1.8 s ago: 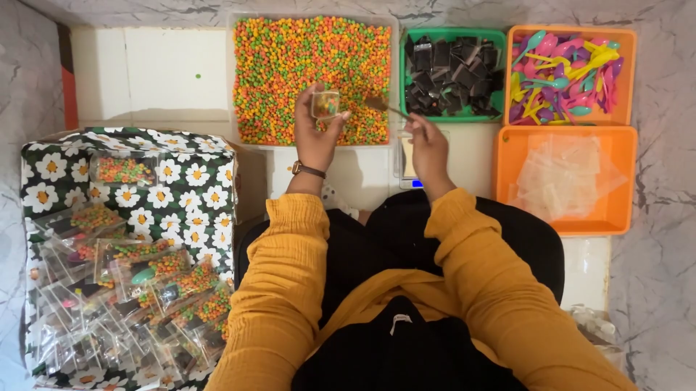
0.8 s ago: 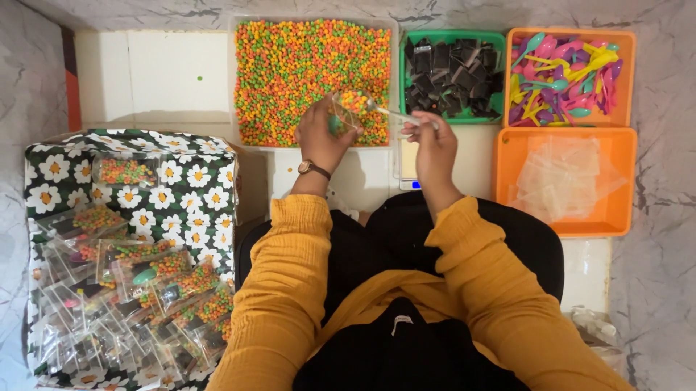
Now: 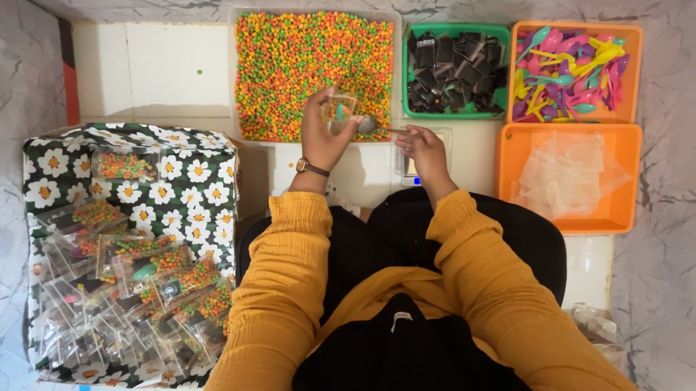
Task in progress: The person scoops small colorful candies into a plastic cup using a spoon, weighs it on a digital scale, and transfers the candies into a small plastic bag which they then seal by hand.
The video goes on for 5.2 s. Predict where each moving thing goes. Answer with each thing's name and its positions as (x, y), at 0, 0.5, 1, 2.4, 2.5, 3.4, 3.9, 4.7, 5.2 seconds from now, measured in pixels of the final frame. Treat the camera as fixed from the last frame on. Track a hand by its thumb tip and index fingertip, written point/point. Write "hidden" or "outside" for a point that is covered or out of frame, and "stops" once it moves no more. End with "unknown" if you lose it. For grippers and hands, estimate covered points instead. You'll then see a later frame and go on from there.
metal spoon: (386, 129) (382, 131) (394, 101) hidden hidden hidden (380, 128) stops
clear bag with candies and teal spoon: (339, 112) (328, 108) (345, 112) (355, 111) (353, 109) (380, 130) (471, 142) (441, 147) (441, 147)
left hand: (361, 119)/(332, 86) (351, 112)/(315, 83) (363, 127)/(335, 90) (371, 126)/(344, 90) (372, 123)/(342, 88) (393, 151)/(378, 99) (361, 167)/(314, 98) (330, 164)/(304, 130) (327, 157)/(302, 128)
right hand: (414, 131)/(407, 126) (411, 133)/(401, 127) (438, 114)/(427, 104) (382, 133)/(381, 97) (385, 127)/(383, 92) (379, 130)/(386, 122) (494, 143)/(503, 135) (490, 140)/(498, 135) (479, 145)/(485, 138)

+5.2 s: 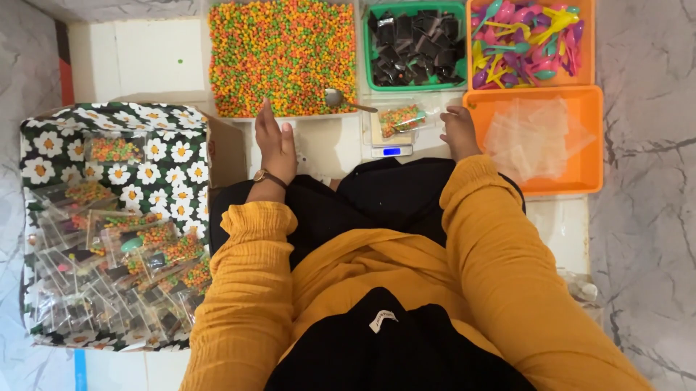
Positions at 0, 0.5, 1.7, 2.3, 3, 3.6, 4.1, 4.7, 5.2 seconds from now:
clear bag with candies and teal spoon: (407, 118) (407, 118) (336, 146) (349, 157) (355, 144) (373, 180) (367, 188) (373, 198) (366, 191)
dark chocolate packet: hidden hidden hidden hidden (391, 106) (368, 206) hidden hidden (366, 251)
left hand: (288, 122)/(265, 98) (285, 117)/(266, 91) (355, 141)/(326, 103) (366, 143)/(340, 110) (368, 157)/(343, 115) (374, 222)/(357, 175) (373, 250)/(358, 210) (380, 251)/(366, 217) (385, 254)/(350, 218)
right hand: (442, 114)/(449, 109) (434, 115)/(440, 112) (406, 81)/(406, 73) (425, 52)/(428, 46) (382, 104)/(376, 96) (373, 200)/(372, 198) (365, 240)/(363, 238) (370, 251)/(369, 248) (372, 259)/(365, 243)

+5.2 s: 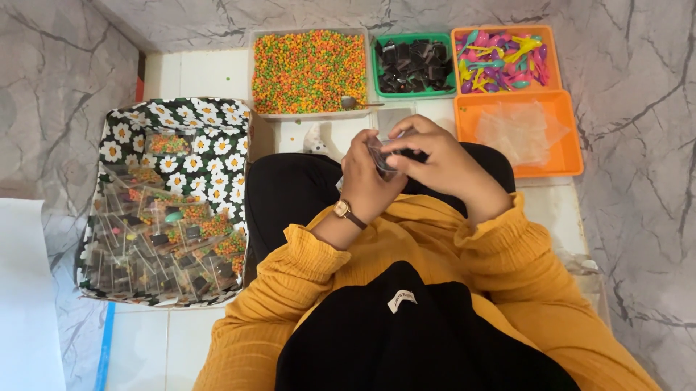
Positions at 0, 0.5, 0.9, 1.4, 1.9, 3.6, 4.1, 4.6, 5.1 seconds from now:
clear bag with candies and teal spoon: (382, 159) (390, 176) (384, 192) (386, 197) (389, 186) hidden (142, 159) (151, 162) (159, 162)
dark chocolate packet: (386, 161) (397, 171) (389, 184) (390, 189) (390, 177) hidden hidden hidden hidden
left hand: (400, 171)/(373, 135) (388, 164)/(387, 148) (387, 168)/(387, 159) (384, 176)/(387, 170) (376, 167)/(379, 162) (214, 154)/(214, 148) (150, 167)/(142, 154) (160, 163)/(155, 156) (243, 138)/(249, 128)
right hand: (391, 160)/(385, 149) (402, 160)/(400, 156) (398, 172)/(398, 169) (399, 178)/(395, 177) (414, 165)/(409, 165) (506, 118)/(491, 118) unknown

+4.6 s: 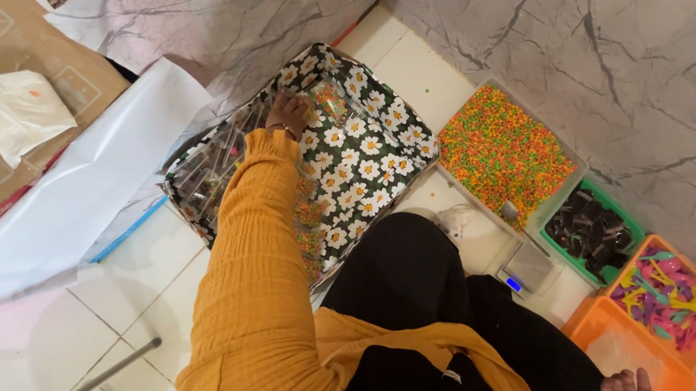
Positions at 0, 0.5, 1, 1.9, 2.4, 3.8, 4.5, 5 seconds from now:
clear plastic zip bag: hidden hidden hidden hidden hidden (591, 366) outside outside
left hand: (310, 118)/(310, 106) (415, 187)/(429, 186) (459, 280)/(460, 267) (460, 262)/(447, 242) (461, 263)/(448, 243) (522, 390)/(572, 339) outside outside/(578, 345)
right hand: outside/(665, 372) outside/(644, 382) outside (574, 381)/(589, 386) (608, 388)/outside outside/(627, 380) outside outside

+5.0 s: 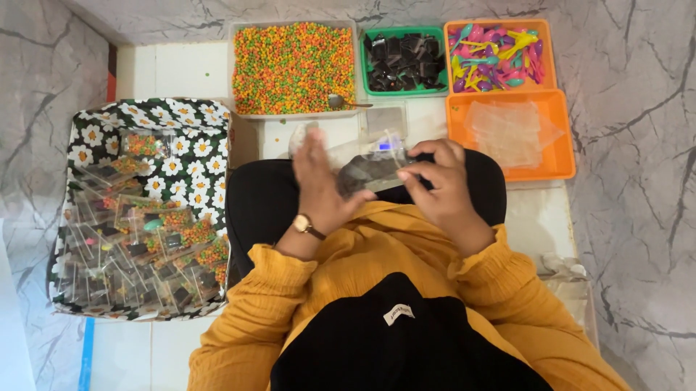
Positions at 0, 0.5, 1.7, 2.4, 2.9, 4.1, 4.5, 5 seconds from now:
clear plastic zip bag: (370, 165) (374, 159) (333, 110) (340, 109) (341, 113) (349, 135) (319, 115) (292, 80)
small yellow plastic spoon: hidden hidden hidden hidden (482, 72) (348, 135) (317, 112) (293, 83)
left hand: (379, 189)/(318, 132) (328, 160)/(324, 162) (344, 120)/(325, 93) (352, 123)/(333, 92) (355, 123)/(335, 91) (358, 146)/(347, 110) (330, 122)/(305, 85) (306, 90)/(277, 58)
right hand: (401, 174)/(402, 174) (413, 159)/(410, 164) (459, 94)/(462, 88) (470, 91)/(469, 86) (486, 91)/(493, 86) (353, 160)/(349, 138) (373, 111)/(374, 91) (354, 106)/(364, 103)

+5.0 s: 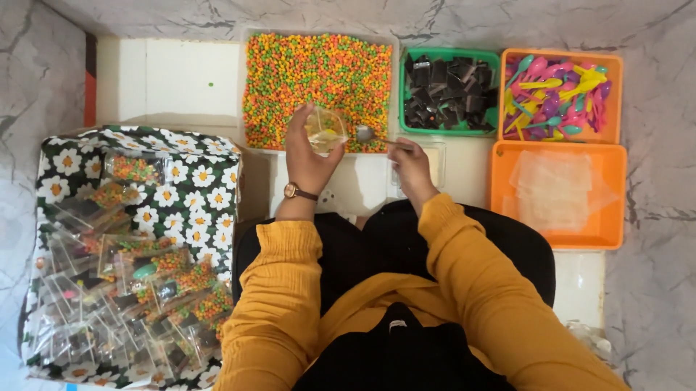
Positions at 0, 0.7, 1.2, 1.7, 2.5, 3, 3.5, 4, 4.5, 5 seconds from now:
metal spoon: (383, 140) (390, 105) (391, 138) (391, 130) (374, 103) (378, 139) (389, 128) (385, 117) (391, 111) (383, 150)
clear plastic zip bag: (325, 130) (339, 132) (336, 132) (339, 130) (331, 119) (328, 113) (335, 123) (345, 127) (326, 111) (331, 114)
small yellow plastic spoon: (326, 135) (338, 139) (334, 138) (338, 136) (331, 122) (327, 113) (331, 126) (342, 134) (328, 109) (333, 111)
left hand: (340, 141)/(309, 104) (350, 148)/(331, 109) (346, 147)/(330, 111) (345, 148)/(334, 112) (340, 131)/(321, 105) (340, 125)/(313, 93) (346, 136)/(323, 101) (356, 148)/(338, 112) (338, 118)/(312, 95) (348, 122)/(315, 98)
right hand: (389, 147)/(400, 139) (394, 113)/(390, 107) (409, 136)/(400, 134) (424, 133)/(415, 128) (404, 114)/(398, 105) (391, 137)/(385, 134) (419, 130)/(414, 126) (418, 112)/(410, 108) (420, 119)/(415, 113) (403, 145)/(395, 144)

